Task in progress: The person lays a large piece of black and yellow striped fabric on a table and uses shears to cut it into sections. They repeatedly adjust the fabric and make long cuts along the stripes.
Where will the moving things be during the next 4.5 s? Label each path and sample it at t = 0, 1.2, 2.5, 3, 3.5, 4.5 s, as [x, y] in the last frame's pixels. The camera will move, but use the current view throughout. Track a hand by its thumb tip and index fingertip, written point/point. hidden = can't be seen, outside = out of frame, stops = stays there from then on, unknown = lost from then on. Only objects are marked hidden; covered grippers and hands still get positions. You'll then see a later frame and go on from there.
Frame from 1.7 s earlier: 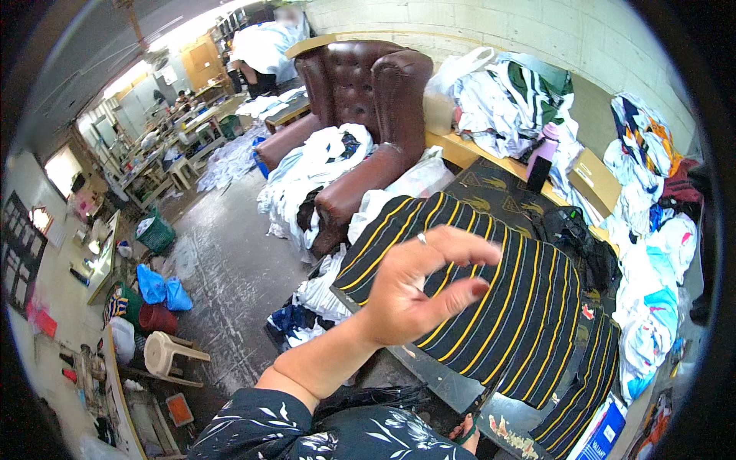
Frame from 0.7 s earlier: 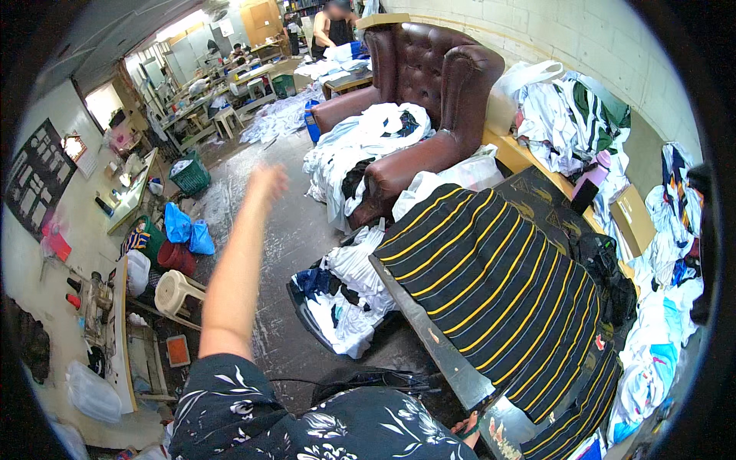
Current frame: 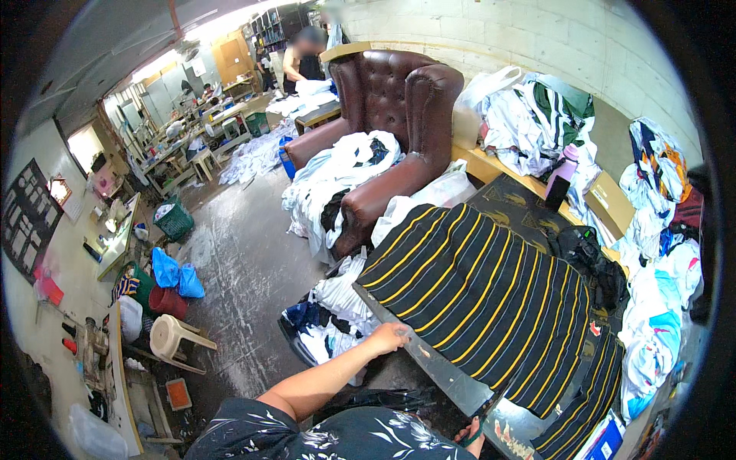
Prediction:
green-handled shears: [483, 419] [482, 424] hidden hidden [482, 422] [496, 401]
left hand: [411, 340]/[407, 330] [428, 360]/[429, 347] [179, 177]/[165, 170] [310, 258]/[300, 243] [442, 369]/[452, 354] [458, 367]/[462, 365]

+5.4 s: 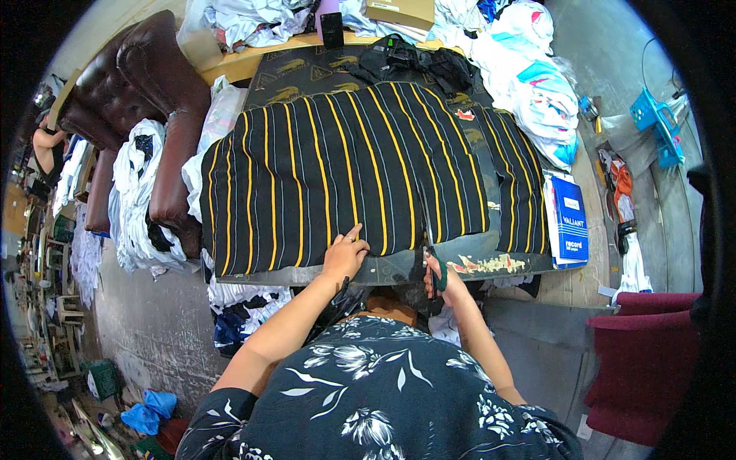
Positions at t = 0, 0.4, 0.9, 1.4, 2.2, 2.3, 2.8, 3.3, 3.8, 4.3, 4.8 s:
green-handled shears: [431, 251] [429, 239] [429, 231] [426, 212] [420, 191] [419, 191] [412, 171] [410, 159] [405, 149] stops
left hand: [364, 254]/[365, 251] [363, 261]/[364, 257] [359, 272]/[361, 266] [356, 279]/[358, 273] [353, 284]/[356, 279] [353, 286]/[355, 280] stops
right hand: [426, 254]/[427, 272] [423, 243]/[428, 260] [422, 234]/[427, 252] [421, 216]/[428, 237] [416, 195]/[424, 213] [414, 196]/[423, 213] [407, 175]/[416, 193] [408, 164]/[417, 182] [405, 151]/[412, 170] [409, 143]/[412, 164] [415, 146]/[411, 168]

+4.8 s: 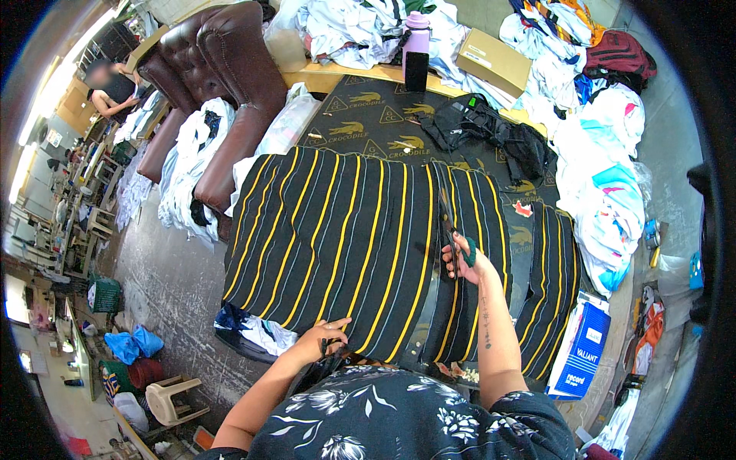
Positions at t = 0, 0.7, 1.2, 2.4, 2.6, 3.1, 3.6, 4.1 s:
green-handled shears: [452, 230] [451, 228] [456, 215] [462, 203] [480, 215] [460, 289] [351, 272] [343, 277]
black and yellow striped fabric strip: [483, 232] [483, 232] [483, 232] [483, 232] [483, 232] [483, 232] [448, 268] [474, 268]
left hand: [340, 348]/[345, 342] [341, 348]/[346, 342] [339, 348]/[345, 342] [343, 347]/[347, 342] [347, 345]/[350, 343] [397, 319]/[393, 296] [368, 273]/[364, 265] [353, 283]/[356, 280]
right hand: [456, 232]/[446, 252] [447, 231]/[450, 249] [451, 220]/[458, 237] [459, 213]/[471, 225] [482, 215]/[476, 225] [468, 280]/[465, 288] [496, 230]/[511, 221] [498, 227]/[504, 227]

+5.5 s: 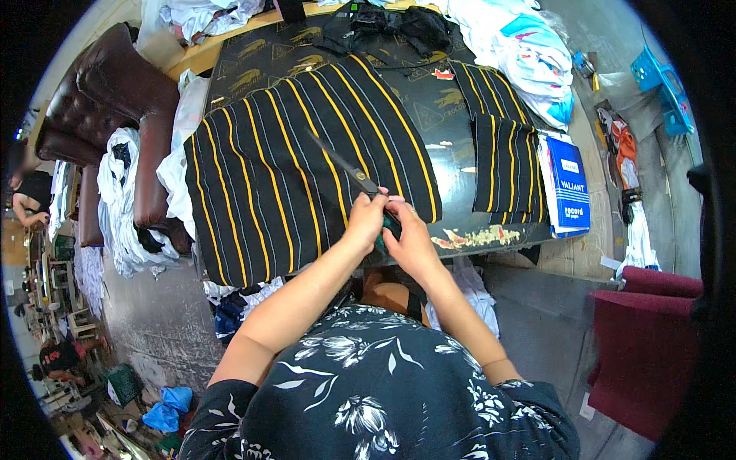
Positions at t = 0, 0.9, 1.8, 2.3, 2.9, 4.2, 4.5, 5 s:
green-handled shears: [370, 191] [457, 220] [430, 270] [400, 289] [400, 282] [412, 259] [410, 244] [406, 228]
large black and yellow striped fabric: [308, 170] [312, 161] [321, 164] stops
left hand: [383, 194]/[384, 191] [343, 205]/[331, 172] [378, 231]/[382, 216] [385, 224]/[387, 216] [384, 223]/[386, 216] [384, 228]/[385, 223] [383, 230]/[384, 226] [383, 233]/[384, 229]
right hand: [386, 228]/[389, 206] [453, 239]/[458, 236] [420, 294]/[426, 295] [396, 311]/[397, 316] [399, 299]/[397, 304] [412, 270]/[412, 279] [408, 254]/[412, 264] [404, 240]/[409, 251]

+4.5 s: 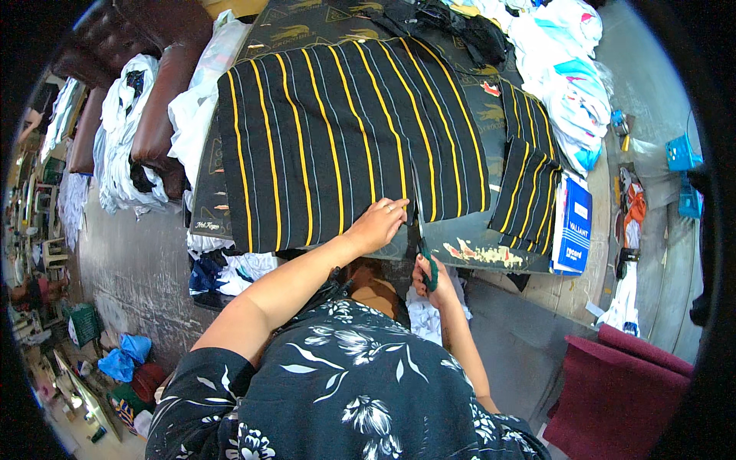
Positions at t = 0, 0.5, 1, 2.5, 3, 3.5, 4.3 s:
green-handled shears: [422, 244] [422, 228] [424, 211] [418, 175] [409, 144] [402, 130] [395, 103]
left hand: [398, 224]/[400, 220] [398, 226]/[400, 223] [395, 230]/[397, 226] [389, 238]/[396, 233] [387, 238]/[392, 236] stops
right hand: [419, 254]/[419, 265] [418, 239]/[419, 250] [423, 221]/[424, 234] [415, 182]/[421, 198] [408, 152]/[414, 169] [399, 139]/[409, 156] [392, 106]/[400, 124]

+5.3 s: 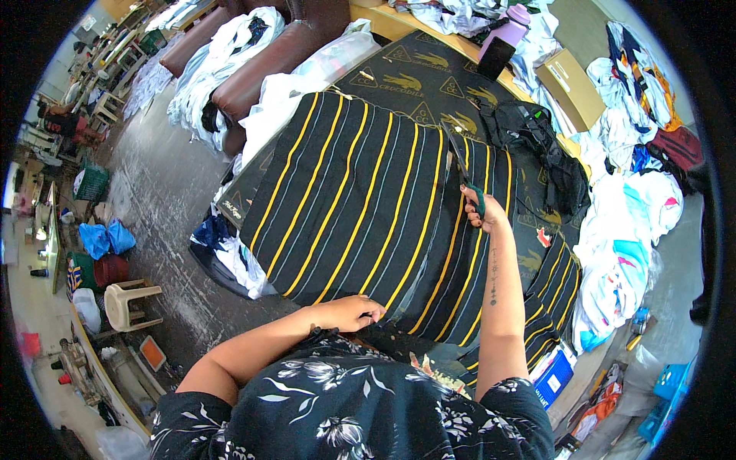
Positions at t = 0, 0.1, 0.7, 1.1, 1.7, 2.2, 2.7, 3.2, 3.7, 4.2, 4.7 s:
green-handled shears: [467, 179] [471, 184] [525, 255] [421, 321] [389, 331] [358, 348] [337, 336] [337, 336] [337, 337] [345, 341] [356, 329]
large black and yellow striped fabric: [347, 201] [347, 201] [376, 183] [369, 189] [366, 197] [362, 195] [371, 194] stops
black and yellow striped fabric strip: [462, 255] [462, 255] [496, 240] [492, 262] stops
left hand: [370, 321]/[374, 320] [372, 318]/[377, 315] [405, 214]/[406, 187] [353, 275]/[363, 247] [307, 266]/[312, 257] [342, 284]/[353, 274] [351, 280]/[355, 276] stops
right hand: [463, 184]/[471, 200] [466, 189]/[472, 204] [509, 263]/[508, 267] [407, 329]/[407, 337] [369, 337]/[375, 343] [335, 361]/[340, 363] [317, 351]/[320, 355] [325, 349]/[319, 352] [324, 350]/[322, 356] [330, 354]/[329, 364] [343, 342]/[346, 352]

